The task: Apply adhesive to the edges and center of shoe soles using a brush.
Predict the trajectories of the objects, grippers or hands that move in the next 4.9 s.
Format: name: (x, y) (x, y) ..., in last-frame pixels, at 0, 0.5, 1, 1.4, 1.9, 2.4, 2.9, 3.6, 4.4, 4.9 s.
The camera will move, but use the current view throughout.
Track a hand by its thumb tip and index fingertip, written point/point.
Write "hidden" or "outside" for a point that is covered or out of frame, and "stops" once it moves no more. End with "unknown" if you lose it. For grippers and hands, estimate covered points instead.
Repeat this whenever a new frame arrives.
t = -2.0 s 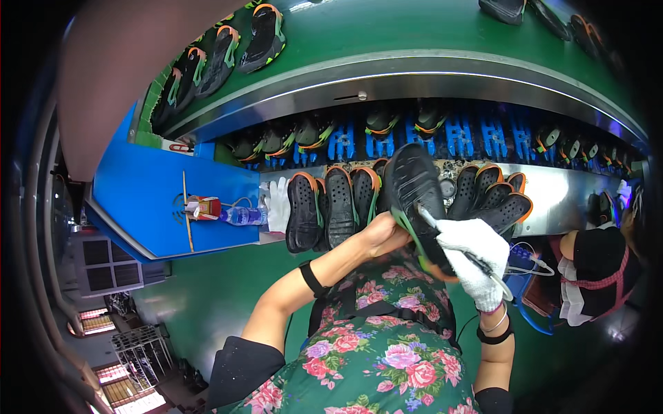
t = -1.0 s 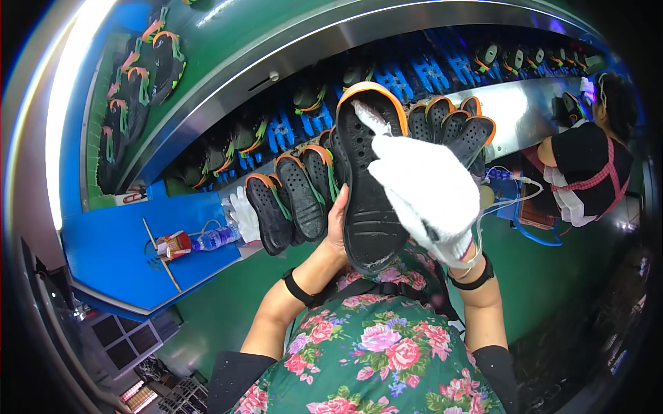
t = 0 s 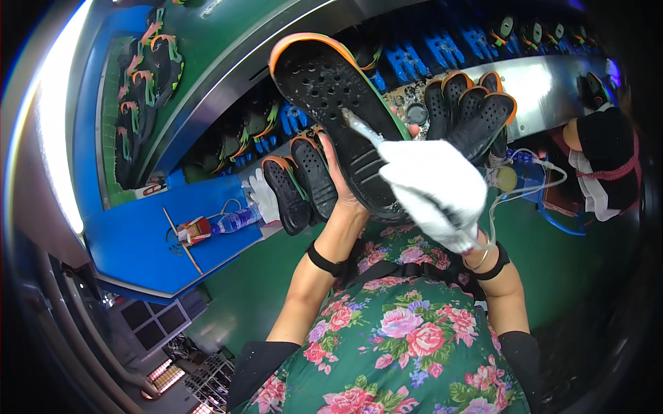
glue brush with feed tube: (383, 148) (369, 197) (381, 189) (371, 214) (367, 223) (427, 127) (462, 163) (465, 169) (442, 163) (403, 161)
black sole with orange and green trim: (343, 122) (337, 112) (339, 117) (366, 121) (399, 126) (386, 141) (243, 53) (225, 39) (208, 27) (208, 27)
black sole with orange and green trim: hidden hidden hidden hidden hidden hidden hidden hidden (374, 200) (377, 181)
left hand: (308, 133)/(382, 102) (311, 121)/(380, 92) (296, 124)/(376, 92) (309, 120)/(390, 104) (336, 113)/(388, 116) (354, 137)/(403, 138) (182, 108)/(262, 31) outside (344, 130)/(356, 132) (329, 162)/(401, 162)
right hand: (398, 186)/(386, 173) (388, 224)/(374, 218) (392, 222)/(384, 214) (391, 244)/(377, 238) (393, 249)/(378, 246) (430, 140)/(420, 127) (471, 174)/(469, 157) (468, 171)/(462, 155) (452, 171)/(447, 148) (407, 170)/(401, 149)

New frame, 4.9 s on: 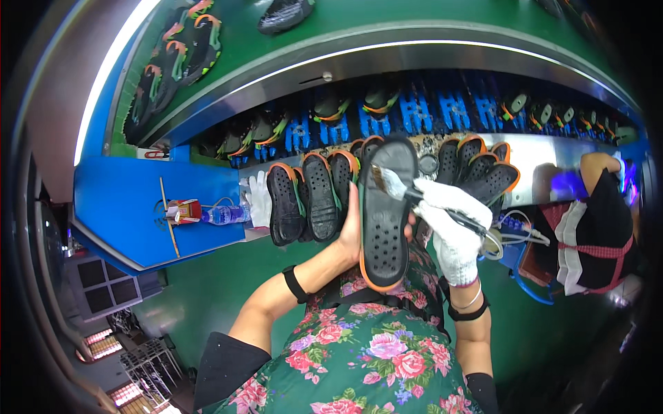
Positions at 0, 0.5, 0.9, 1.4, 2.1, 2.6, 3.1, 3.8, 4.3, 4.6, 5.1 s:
glue brush with feed tube: (423, 199) (422, 159) (423, 161) (389, 201) (392, 224) (394, 220) (403, 225) (399, 240) (400, 248) (405, 244) (411, 239)
black sole with orange and green trim: (385, 212) (393, 199) (402, 203) (380, 181) (373, 173) (372, 156) (361, 150) (364, 144) (375, 149) (375, 149) (390, 163)
left hand: (345, 183)/(411, 200) (348, 175)/(408, 170) (351, 176)/(416, 177) (339, 172)/(387, 160) (329, 159)/(403, 175) (316, 149)/(400, 156) (300, 146)/(389, 134) (293, 146)/(396, 153) (297, 143)/(401, 132) (305, 138)/(401, 136) (324, 131)/(417, 138)
right hand: (425, 207)/(423, 188) (417, 195)/(411, 174) (417, 218)/(412, 200) (402, 230)/(396, 212) (401, 244)/(394, 231) (396, 254)/(388, 239) (406, 252)/(405, 241) (409, 257)/(411, 251) (405, 272)/(398, 263) (408, 268)/(410, 260) (413, 262)/(413, 255)

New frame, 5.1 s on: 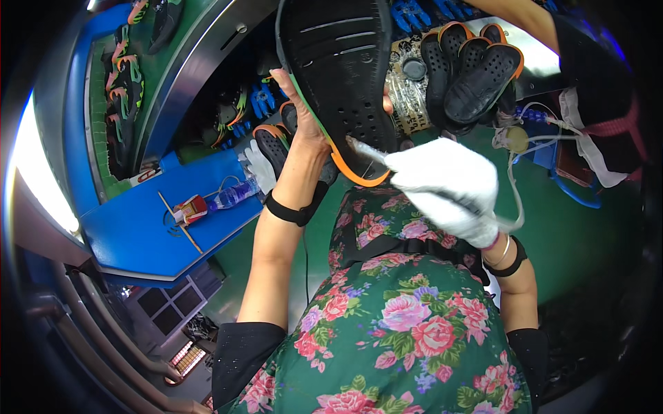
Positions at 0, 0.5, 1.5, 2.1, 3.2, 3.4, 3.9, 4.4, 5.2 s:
glue brush with feed tube: (392, 162) (372, 187) (406, 124) (407, 54) (365, 126) (371, 110) (367, 151) (363, 153) (375, 163)
black sole with orange and green trim: (340, 81) (383, 92) (356, 101) (393, 107) (351, 52) (332, 49) (329, 53) (350, 53) (384, 57)
left hand: (250, 82)/(362, 41) (316, 58)/(391, 71) (284, 116)/(345, 85) (341, 122)/(407, 105) (310, 71)/(394, 47) (297, 66)/(388, 39) (289, 69)/(365, 36) (288, 62)/(376, 40) (331, 58)/(390, 61)
right hand: (405, 191)/(398, 183) (399, 209)/(377, 201) (414, 152)/(404, 133) (416, 125)/(388, 97) (394, 153)/(374, 134) (384, 161)/(364, 142) (389, 184)/(378, 169) (383, 188)/(365, 183) (399, 173)/(389, 162)

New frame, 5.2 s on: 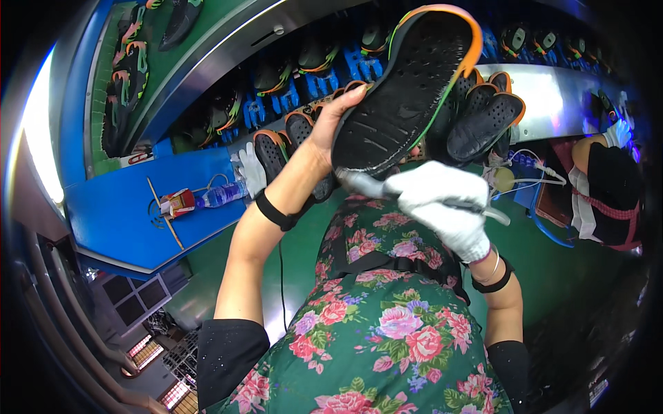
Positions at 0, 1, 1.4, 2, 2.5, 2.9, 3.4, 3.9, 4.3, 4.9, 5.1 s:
glue brush with feed tube: (387, 193) (453, 163) (417, 135) hidden hidden hidden (398, 156) (450, 213) (488, 257) (507, 270) (510, 271)
black sole with orange and green trim: (406, 93) outside stops
black shoe on green last: hidden hidden (54, 255) (54, 255) (51, 253) (54, 303) (163, 293) (369, 185) (468, 132) (512, 104) (516, 88)
left hand: (360, 84)/(410, 98) outside (143, 156)/(146, 133) (78, 240)/(87, 253) (70, 242)/(74, 247) (79, 287)/(79, 287) (142, 246)/(134, 222) (377, 177)/(389, 96) (509, 97)/(509, 42) (535, 50)/(533, 49) (527, 38)/(525, 40)
right hand: (407, 205)/(401, 194) (456, 170)/(454, 154) (448, 145)/(443, 131) (414, 136)/(408, 136) (362, 177)/(348, 152) (370, 179)/(358, 165) (424, 157)/(412, 144) (462, 220)/(464, 207) (497, 265)/(501, 264) (515, 277)/(516, 279) (519, 279)/(519, 281)

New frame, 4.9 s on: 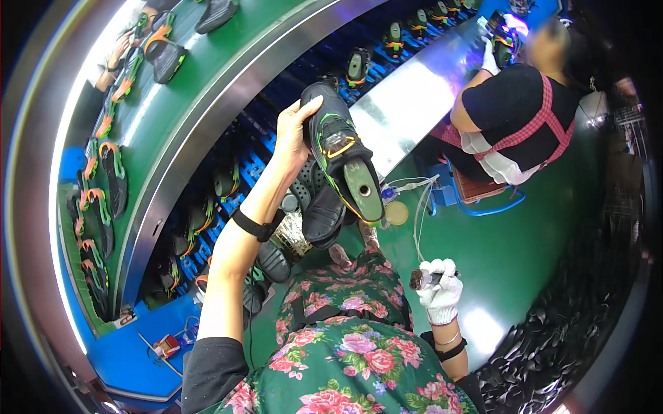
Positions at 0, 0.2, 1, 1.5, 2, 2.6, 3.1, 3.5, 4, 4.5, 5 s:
glue brush with feed tube: (430, 279) (435, 278) (449, 261) (445, 258) (439, 264) (433, 261) (379, 251) (342, 253) (298, 271) (265, 271) (240, 242)
black shoe on green last: (342, 153) (351, 130) (392, 142) (392, 148) (390, 142) (395, 155) (386, 145) stops
black sole with orange and green trim: (166, 59) (166, 59) (166, 59) (166, 59) (166, 59) (166, 59) (166, 59) (161, 100) (209, 286) (285, 276) (259, 267)
left hand: (320, 100)/(325, 97) (326, 86)/(330, 85) (377, 112)/(370, 110) (367, 126)/(353, 110) (413, 148)/(411, 144) (402, 160)/(406, 151) (196, 71)/(176, 53) (149, 152)/(139, 143) (162, 243)/(178, 239) (246, 266)/(281, 255) (226, 270)/(263, 238)
right hand: (441, 280)/(446, 280) (449, 279)/(452, 278) (463, 267)/(466, 261) (459, 264)/(463, 258) (451, 268)/(453, 268) (444, 263)/(447, 259) (393, 248)/(394, 238) (352, 252)/(341, 245) (317, 265)/(311, 255) (284, 276)/(270, 270) (254, 263)/(235, 249)

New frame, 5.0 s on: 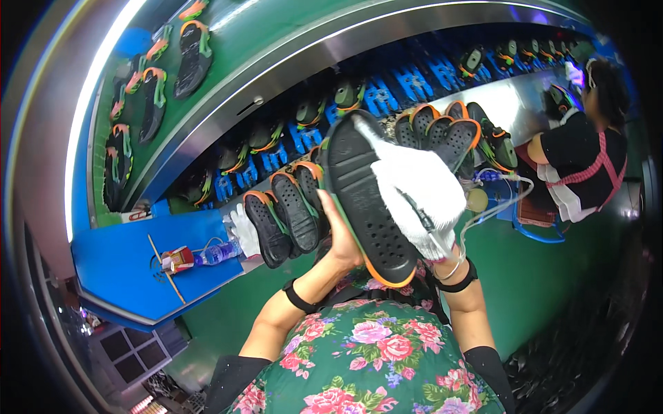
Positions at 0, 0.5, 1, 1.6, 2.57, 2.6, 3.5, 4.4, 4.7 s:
glue brush with feed tube: (390, 159) (346, 179) (336, 191) (326, 218) (343, 224) (342, 223) (345, 224) (351, 231) (340, 231)
black sole with orange and green trim: (368, 200) (356, 194) (333, 196) (319, 180) (313, 158) (313, 158) (295, 151) (294, 144) (303, 143)
left hand: (319, 190)/(372, 173) (307, 188)/(367, 175) (308, 190)/(348, 182) (275, 181)/(329, 159) (262, 171)/(345, 154) (262, 172)/(344, 155) (245, 173)/(324, 151) (250, 159)/(329, 146) (247, 160)/(334, 145)
right hand: (390, 189)/(385, 164) (360, 217)/(347, 198) (353, 222)/(340, 210) (346, 239)/(332, 228) (358, 250)/(344, 237) (360, 250)/(347, 236) (359, 246)/(351, 238) (364, 251)/(357, 240) (352, 259)/(340, 252)

